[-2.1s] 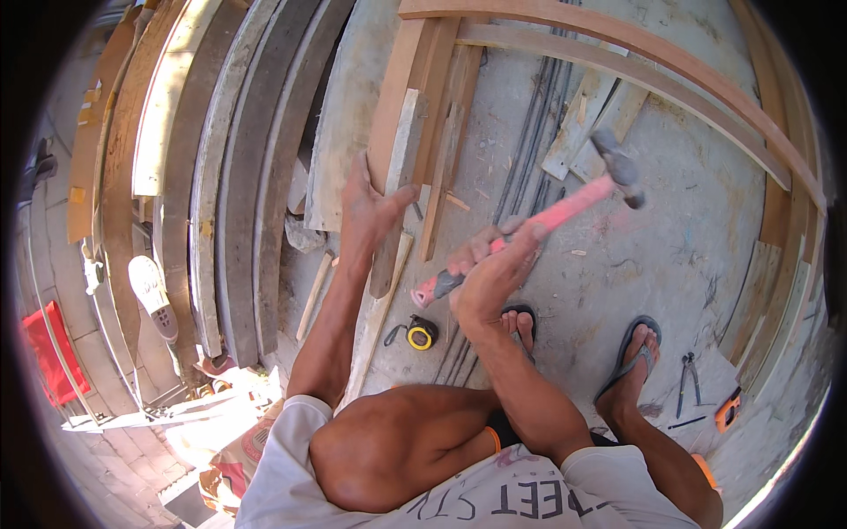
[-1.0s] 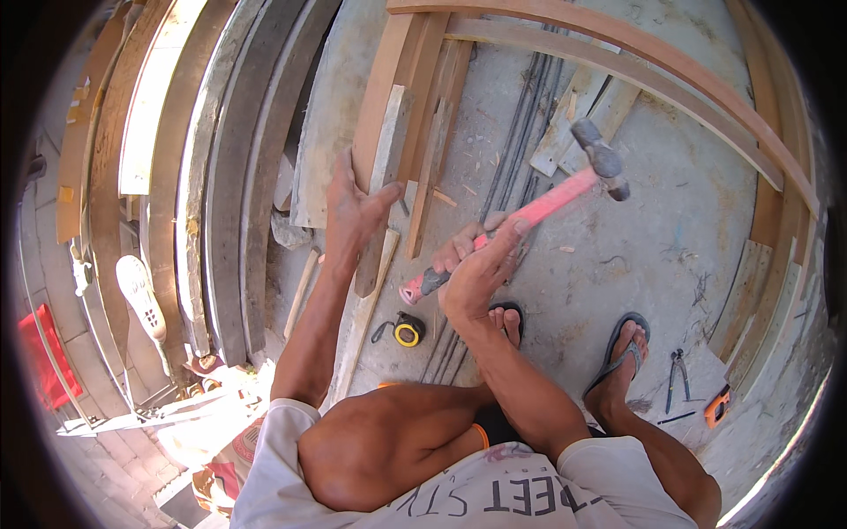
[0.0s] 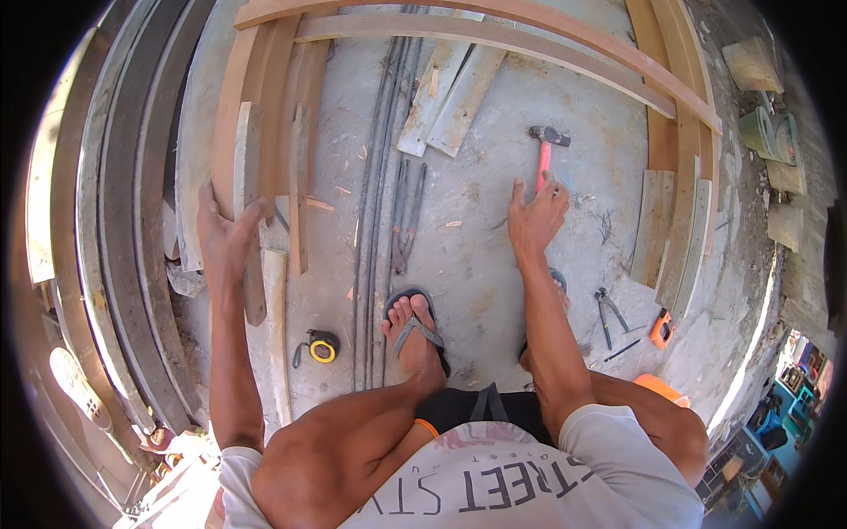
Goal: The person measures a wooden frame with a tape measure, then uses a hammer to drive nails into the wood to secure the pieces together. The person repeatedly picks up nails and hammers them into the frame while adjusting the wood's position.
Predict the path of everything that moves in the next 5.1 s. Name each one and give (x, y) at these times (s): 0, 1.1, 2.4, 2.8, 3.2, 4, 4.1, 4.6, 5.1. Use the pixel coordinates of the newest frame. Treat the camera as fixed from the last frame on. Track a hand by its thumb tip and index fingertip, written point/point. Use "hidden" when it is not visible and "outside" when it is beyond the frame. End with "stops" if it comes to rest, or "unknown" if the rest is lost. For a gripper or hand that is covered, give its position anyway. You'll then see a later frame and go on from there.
short grey wooden board: (467, 95) (318, 186) (321, 186) (324, 177) (322, 186) (323, 179) (321, 183) (307, 212) (313, 205)
left hand: (264, 199)/(222, 173) (298, 251)/(304, 242) (314, 264)/(311, 249) (319, 264)/(307, 258) (315, 264)/(302, 260) (318, 267)/(311, 263) (319, 271)/(311, 263) (320, 275)/(319, 277) (315, 259)/(312, 249)
right hand: (517, 181)/(539, 178) (325, 234)/(342, 199) (316, 241)/(332, 204) (317, 243)/(330, 207) (319, 220)/(331, 187) (319, 132)/(322, 104) (320, 132)/(324, 101) (314, 141)/(331, 105) (332, 131)/(342, 94)

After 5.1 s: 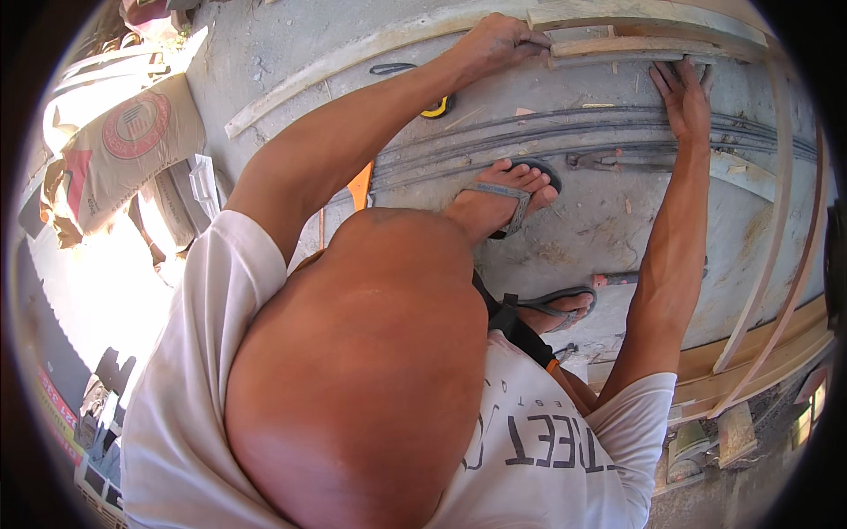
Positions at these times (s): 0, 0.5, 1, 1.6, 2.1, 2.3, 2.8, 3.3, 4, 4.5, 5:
short grey wooden board: (633, 58) (636, 61) (626, 55) (643, 50) (637, 43) (627, 35) (629, 40) (638, 48) stops
small metal nail: hidden hidden hidden hidden hidden hidden (634, 314) (677, 174) (626, 59) (624, 58) (619, 55)
left hand: (545, 56)/(551, 48) (548, 56)/(552, 49) (546, 40)/(544, 25) (602, 58)/(578, 31) (605, 49)/(598, 10) (599, 43)/(599, 1) (602, 49)/outside (606, 58)/outside (609, 59)/(613, 4) unknown
right hand: (682, 62)/(702, 63) (685, 65)/(707, 67) (679, 58)/(698, 66) (680, 55)/(697, 60) (658, 333)/(656, 330) (627, 334)/(624, 333) (629, 320)/(633, 321) (672, 184)/(671, 182) (626, 67)/(625, 65) (625, 66)/(623, 63) (619, 68)/(617, 57)

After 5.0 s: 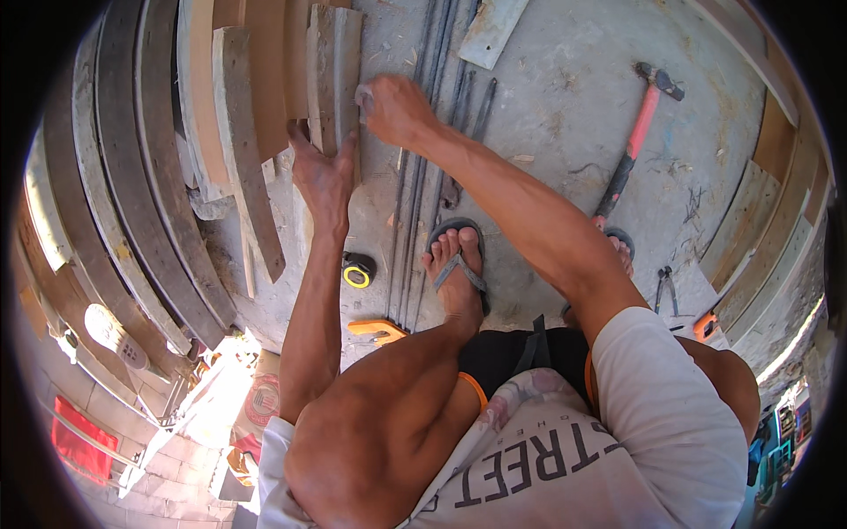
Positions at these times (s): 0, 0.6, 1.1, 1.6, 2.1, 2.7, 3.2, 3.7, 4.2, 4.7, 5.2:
hammer with pink and black handle: (631, 152) (631, 152) (630, 158) (519, 147) (519, 147) (519, 147) (483, 164) (407, 174) (436, 178) (419, 169) (407, 178)
short grey wooden board: (347, 90) (347, 80) (342, 79) (341, 76) (343, 76) (345, 76) (344, 77) (347, 81) (349, 77) (347, 77) (355, 72)
small metal nail: (360, 102) (584, 54) (512, 58) (441, 72) (379, 91) hidden hidden hidden hidden hidden hidden
left hand: (351, 136)/(298, 116) (352, 130)/(300, 116) (358, 130)/(344, 125) (361, 129)/(344, 120) (362, 133)/(347, 124) (357, 134)/(337, 126) (359, 132)/(308, 112) (360, 133)/(309, 110) (363, 133)/(313, 112) (353, 136)/(322, 126) (359, 134)/(312, 110)
right hand: (373, 107)/(363, 103) (557, 54)/(583, 57) (616, 152)/(613, 164) (435, 122)/(449, 95) (383, 94)/(389, 88) (447, 74)/(481, 52) (473, 147)/(474, 156) (413, 154)/(415, 160) (421, 160)/(414, 166) (415, 159)/(409, 162) (407, 162)/(401, 167)

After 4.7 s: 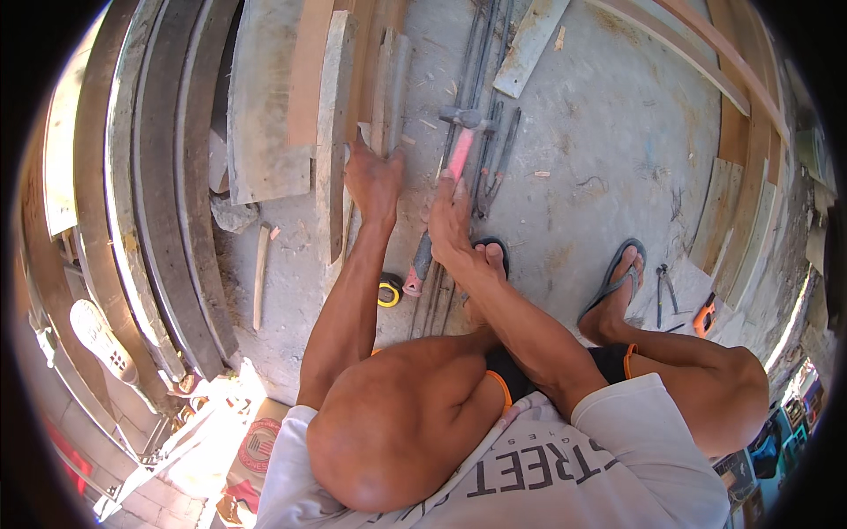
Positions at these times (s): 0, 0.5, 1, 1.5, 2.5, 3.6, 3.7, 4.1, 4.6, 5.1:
hammer with pink and black handle: (446, 192) (435, 201) (482, 189) (490, 188) (518, 175) (540, 183) (536, 183) (491, 145) (459, 137) (474, 147)
short grey wooden board: (398, 98) (406, 94) (390, 99) (393, 98) (403, 115) (435, 77) stops
small metal nail: hidden hidden hidden hidden (671, 201) (431, 137) (431, 112) (418, 78) (411, 66) hidden
left hand: (395, 153)/(364, 143) (401, 151)/(356, 127) (397, 154)/(360, 139) (398, 152)/(358, 135) (379, 147)/(336, 124) (429, 112)/(430, 111) (426, 92)/(428, 92) (413, 60)/(415, 60) (402, 57)/(410, 60) (427, 75)/(431, 76)
right hand: (449, 177)/(438, 185) (444, 178)/(433, 187) (468, 173)/(455, 181) (480, 175)/(483, 178) (666, 201)/(666, 203) (540, 197)/(557, 191) (534, 195)/(545, 195) (497, 153)/(482, 172) (468, 137)/(457, 161) (480, 150)/(463, 172)

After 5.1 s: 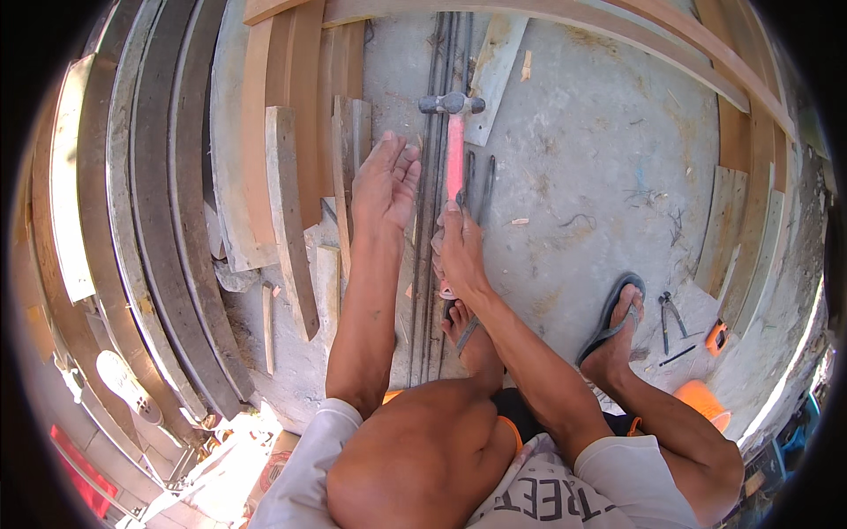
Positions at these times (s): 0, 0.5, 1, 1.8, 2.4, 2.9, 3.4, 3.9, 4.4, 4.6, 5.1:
hammer with pink and black handle: (454, 196) (461, 190) (488, 198) (468, 185) (425, 195) (580, 195) (595, 199) (595, 199) (595, 199) (598, 200) (518, 239)
small metal nail: hidden hidden hidden hidden hidden hidden (681, 255) (572, 231) (415, 222) (386, 190) (390, 174)
left hand: (385, 138)/(393, 134) (301, 172)/(267, 157) (303, 171)/(278, 159) (309, 171)/(282, 161) (302, 169)/(277, 160) (288, 163)/(261, 151) (274, 176)/(221, 152) (469, 234)/(469, 224) (410, 207)/(416, 206) (377, 178)/(383, 175) (380, 163)/(383, 166)
right hand: (452, 205)/(438, 228) (456, 198)/(437, 222) (452, 197)/(428, 215) (442, 189)/(419, 207) (405, 200)/(392, 223) (567, 215)/(587, 207) (674, 251)/(675, 246) (575, 234)/(575, 230) (534, 220)/(561, 196) (583, 214)/(610, 206) (511, 251)/(500, 260)

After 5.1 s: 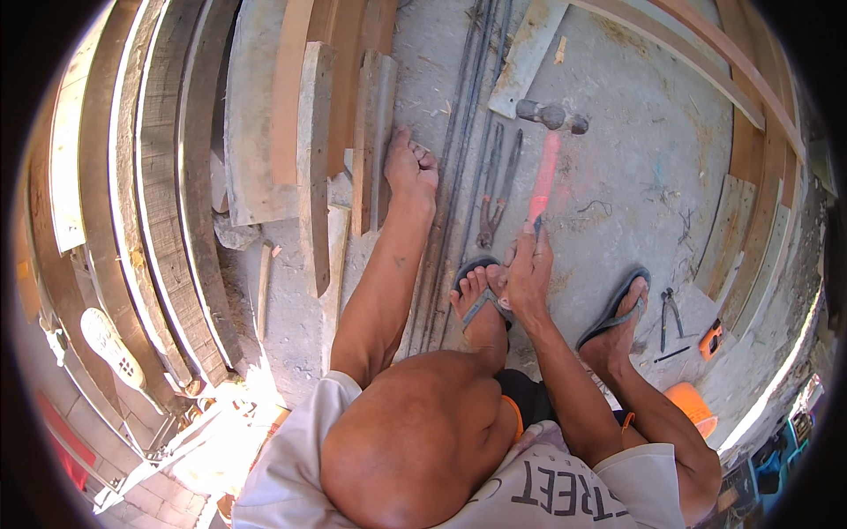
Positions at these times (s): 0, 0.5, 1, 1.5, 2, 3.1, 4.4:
hammer with pink and black handle: (536, 214) (472, 205) (451, 207) (470, 209) (514, 207) (415, 213) (582, 193)
left hand: (401, 128)/(403, 131) (397, 130)/(400, 131) (393, 127)/(397, 131) (401, 142)/(408, 146) (324, 121)/(313, 108) (275, 100)/(315, 95) (261, 109)/(294, 102)
right hand: (528, 225)/(515, 235) (469, 213)/(459, 235) (451, 213)/(442, 237) (469, 213)/(456, 234) (506, 211)/(483, 225) (433, 206)/(418, 228) (611, 209)/(620, 205)

